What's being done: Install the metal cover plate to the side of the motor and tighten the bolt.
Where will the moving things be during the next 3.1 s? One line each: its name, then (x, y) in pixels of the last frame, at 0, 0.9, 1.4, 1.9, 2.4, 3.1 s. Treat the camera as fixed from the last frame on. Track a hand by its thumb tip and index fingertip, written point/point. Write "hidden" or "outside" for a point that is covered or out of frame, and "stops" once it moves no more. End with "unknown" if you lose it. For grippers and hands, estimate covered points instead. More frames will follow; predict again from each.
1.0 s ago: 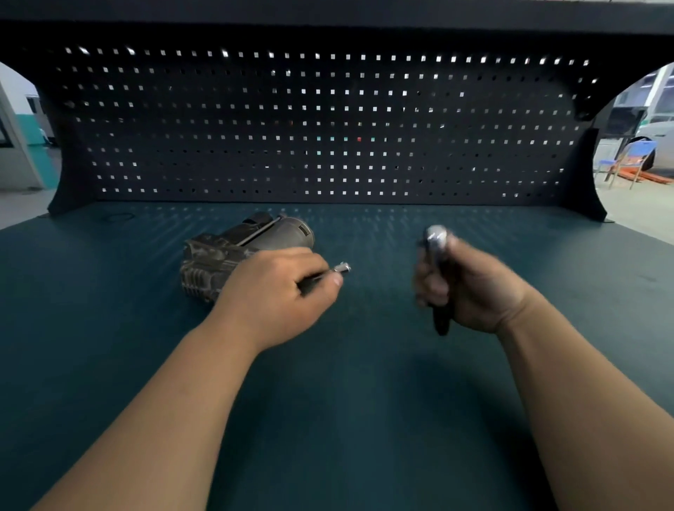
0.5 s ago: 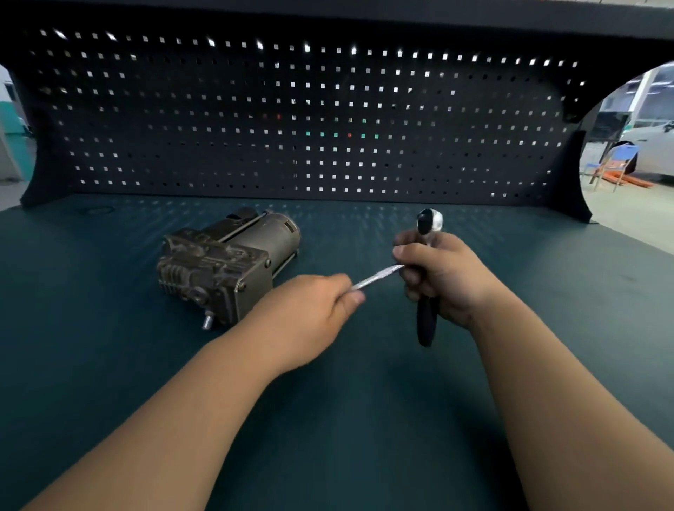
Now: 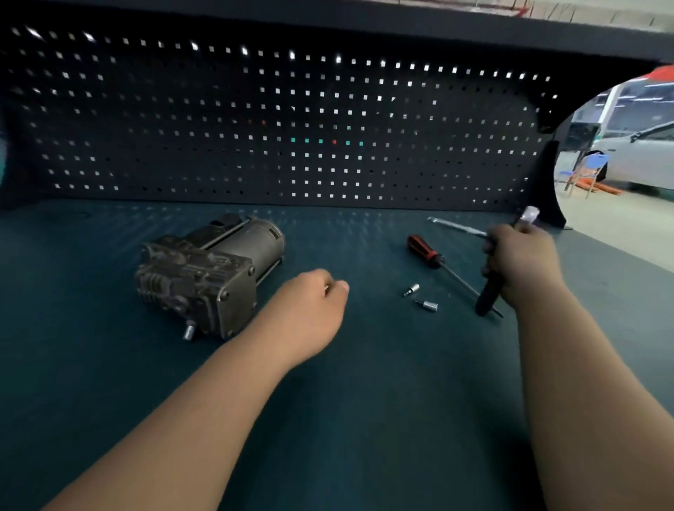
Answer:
ratchet wrench with black handle: (505, 263) (470, 267) (451, 280) (440, 286) stops
chrome extension bar: (460, 228) (421, 280) stops
grey motor with metal cover plate: (211, 272) (211, 272) (211, 272) (211, 272) (227, 270) (279, 272)
small chrome socket bit: (329, 287) (417, 286) stops
left hand: (340, 284)/(333, 311) (411, 273)/(411, 272) (413, 293)/(416, 285) (415, 293)/(414, 284) (176, 245)/(168, 217) (244, 309)/(224, 272)
right hand: (495, 234)/(494, 238) (463, 279)/(448, 276) (445, 287)/(444, 292) (444, 291)/(453, 293) (233, 303)/(267, 247) (309, 281)/(310, 244)

